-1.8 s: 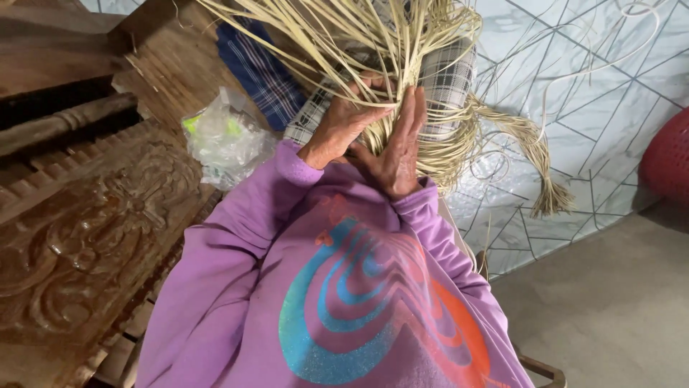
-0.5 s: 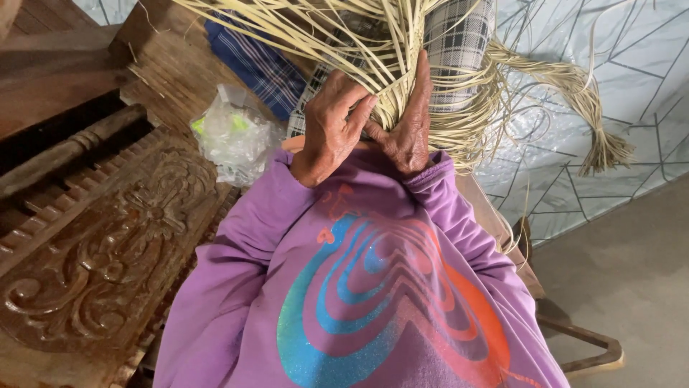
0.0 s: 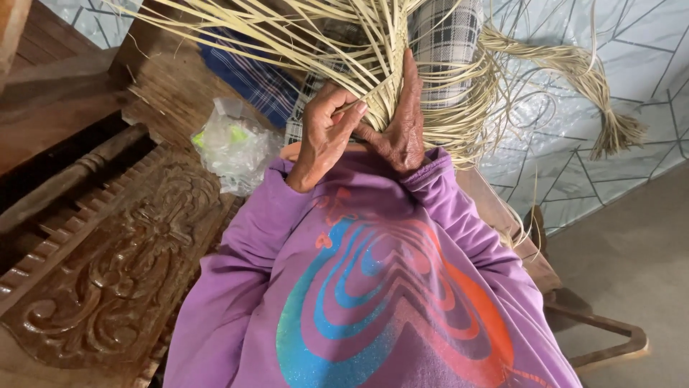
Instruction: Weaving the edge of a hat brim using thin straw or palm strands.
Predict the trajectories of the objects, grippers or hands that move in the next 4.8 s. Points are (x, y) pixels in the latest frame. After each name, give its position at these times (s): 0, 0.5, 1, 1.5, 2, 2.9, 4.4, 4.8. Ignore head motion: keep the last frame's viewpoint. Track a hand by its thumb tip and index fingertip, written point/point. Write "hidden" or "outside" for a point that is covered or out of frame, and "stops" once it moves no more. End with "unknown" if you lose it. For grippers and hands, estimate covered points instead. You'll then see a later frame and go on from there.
partly woven straw hat brim with loose strands: (390, 73) (392, 77) (390, 76) (390, 75) (390, 76) (375, 79) (395, 65) (376, 83)
left hand: (365, 108)/(361, 110) (368, 108)/(369, 105) (368, 104)/(369, 103) (357, 97)/(357, 106) (361, 92)/(364, 104) (354, 94)/(353, 93) (347, 91)/(347, 102) (356, 102)/(356, 108)
right hand: (347, 119)/(407, 55) (352, 116)/(410, 56) (348, 121)/(410, 54) (440, 158)/(437, 139) (468, 156)/(479, 121) (370, 121)/(386, 129) (484, 228)/(488, 213) (536, 176)/(550, 159)

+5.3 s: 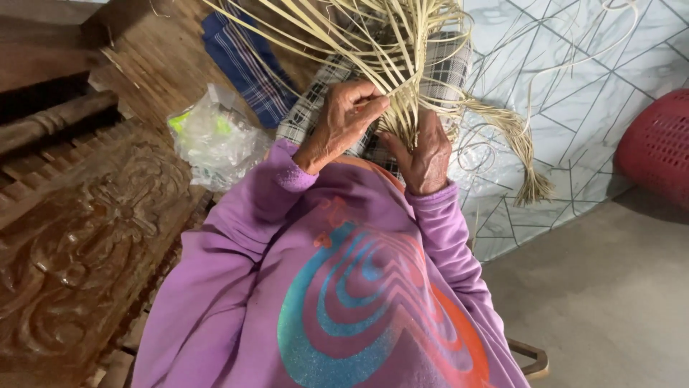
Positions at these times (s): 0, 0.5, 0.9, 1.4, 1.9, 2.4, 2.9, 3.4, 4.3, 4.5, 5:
partly woven straw hat brim with loose strands: (407, 82) (409, 84) (413, 87) (418, 77) (422, 90) (423, 90) (424, 93) (422, 93) (426, 89) (428, 88) (423, 84)
left hand: (387, 98)/(386, 109) (390, 93)/(389, 103) (397, 102)/(393, 105) (403, 110)/(399, 109) (399, 108)/(398, 107) (402, 107)/(404, 106) (401, 98)/(399, 105) (406, 100)/(401, 109) (405, 99)/(405, 103) (404, 103)/(404, 107) (407, 101)/(402, 97)
right hand: (378, 133)/(408, 112) (393, 141)/(413, 107) (473, 126)/(471, 138) (376, 88)/(382, 82) (410, 139)/(397, 142) (432, 131)/(417, 135) (560, 150)/(549, 155) (408, 128)/(416, 125) (426, 132)/(424, 135) (424, 127)/(410, 120) (406, 98)/(401, 74)

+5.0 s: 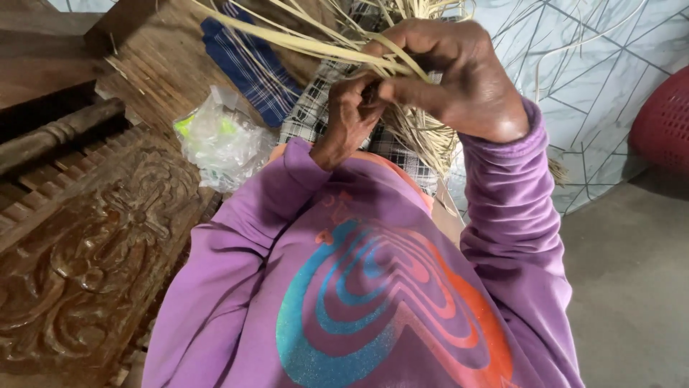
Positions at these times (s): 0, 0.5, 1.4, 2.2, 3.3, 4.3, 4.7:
partly woven straw hat brim with loose strands: (405, 71) (386, 51) (406, 77) (409, 71) (409, 53) (419, 51) (394, 49)
left hand: (394, 90)/(389, 86) (391, 93)/(394, 92) (387, 83)/(390, 86) (391, 77)/(388, 92) (391, 79)/(393, 82) (389, 77)/(375, 93) (382, 95)/(383, 93)
right hand: (382, 88)/(372, 63) (388, 70)/(391, 70) (418, 116)/(420, 89) (424, 97)/(422, 99) (397, 110)/(405, 116) (454, 70)/(459, 25) (397, 72)/(403, 85)

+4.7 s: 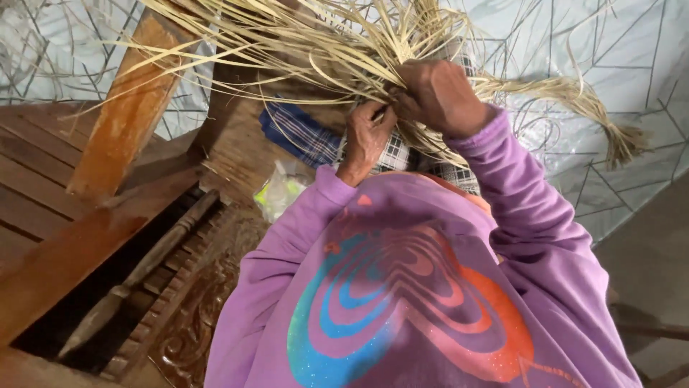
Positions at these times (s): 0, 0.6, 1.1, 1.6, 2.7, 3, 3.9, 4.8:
partly woven straw hat brim with loose strands: (394, 71) (383, 68) (384, 51) (375, 46) (399, 65) (404, 70) (416, 71) (401, 71)
left hand: (396, 112)/(396, 109) (392, 114)/(399, 112) (396, 109)/(397, 108) (400, 100)/(397, 103) (413, 102)/(416, 95) (411, 103)/(411, 97) (405, 88)/(409, 84) (397, 82)/(400, 81)
right hand: (401, 89)/(410, 98) (386, 88)/(394, 94) (393, 90)/(398, 79) (388, 100)/(388, 94) (410, 94)/(412, 86) (407, 87)/(417, 83) (439, 101)/(430, 98) (428, 88)/(460, 98)

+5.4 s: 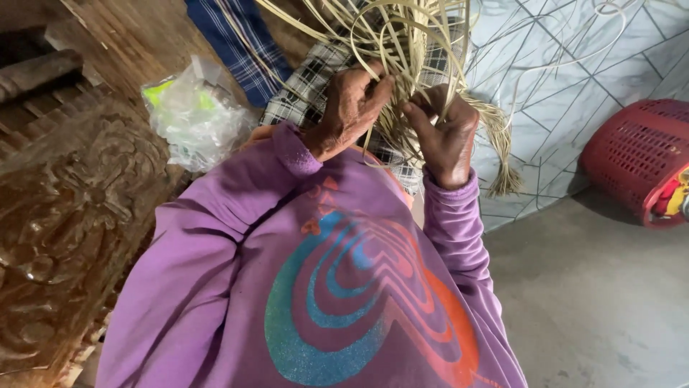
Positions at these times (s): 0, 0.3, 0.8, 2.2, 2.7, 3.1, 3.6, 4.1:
partly woven straw hat brim with loose strands: (409, 65) (410, 65) (397, 58) (411, 62) (415, 59) (405, 55) (411, 56) (412, 54)
left hand: (392, 80)/(386, 90) (391, 81)/(389, 88) (395, 84)/(396, 90) (395, 88)/(385, 79) (400, 78)/(399, 76) (394, 70)/(389, 80) (396, 83)/(401, 81) (399, 87)/(399, 80)
right hand: (404, 108)/(414, 119) (414, 119)/(413, 115) (403, 57)/(400, 58) (437, 118)/(450, 97) (420, 127)/(419, 115) (521, 207)/(547, 150) (415, 107)/(412, 102) (419, 116)/(424, 123)

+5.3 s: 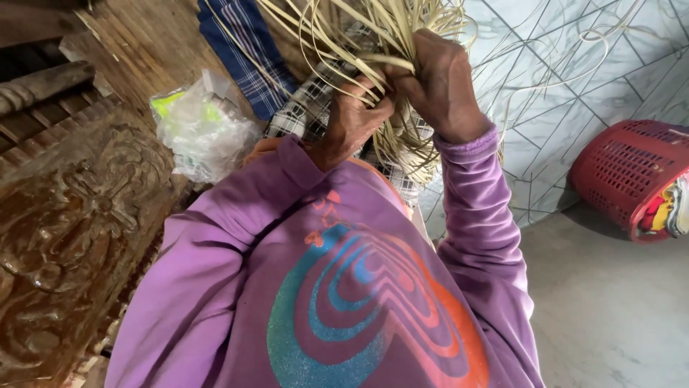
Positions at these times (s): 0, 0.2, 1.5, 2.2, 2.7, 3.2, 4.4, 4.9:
partly woven straw hat brim with loose strands: (398, 60) (398, 62) (412, 69) (406, 68) (406, 69) (391, 61) (395, 94) (404, 71)
left hand: (390, 108)/(396, 82) (394, 108)/(400, 93) (363, 113)/(387, 79) (356, 88)/(380, 75) (396, 105)/(366, 76) (378, 109)/(397, 85) (388, 103)/(381, 80) (379, 77)/(389, 67)
right hand: (389, 64)/(392, 69) (389, 66)/(396, 67) (419, 154)/(428, 140) (411, 122)/(408, 125) (411, 124)/(414, 122) (383, 69)/(383, 63) (401, 79)/(406, 77) (424, 104)/(429, 95)

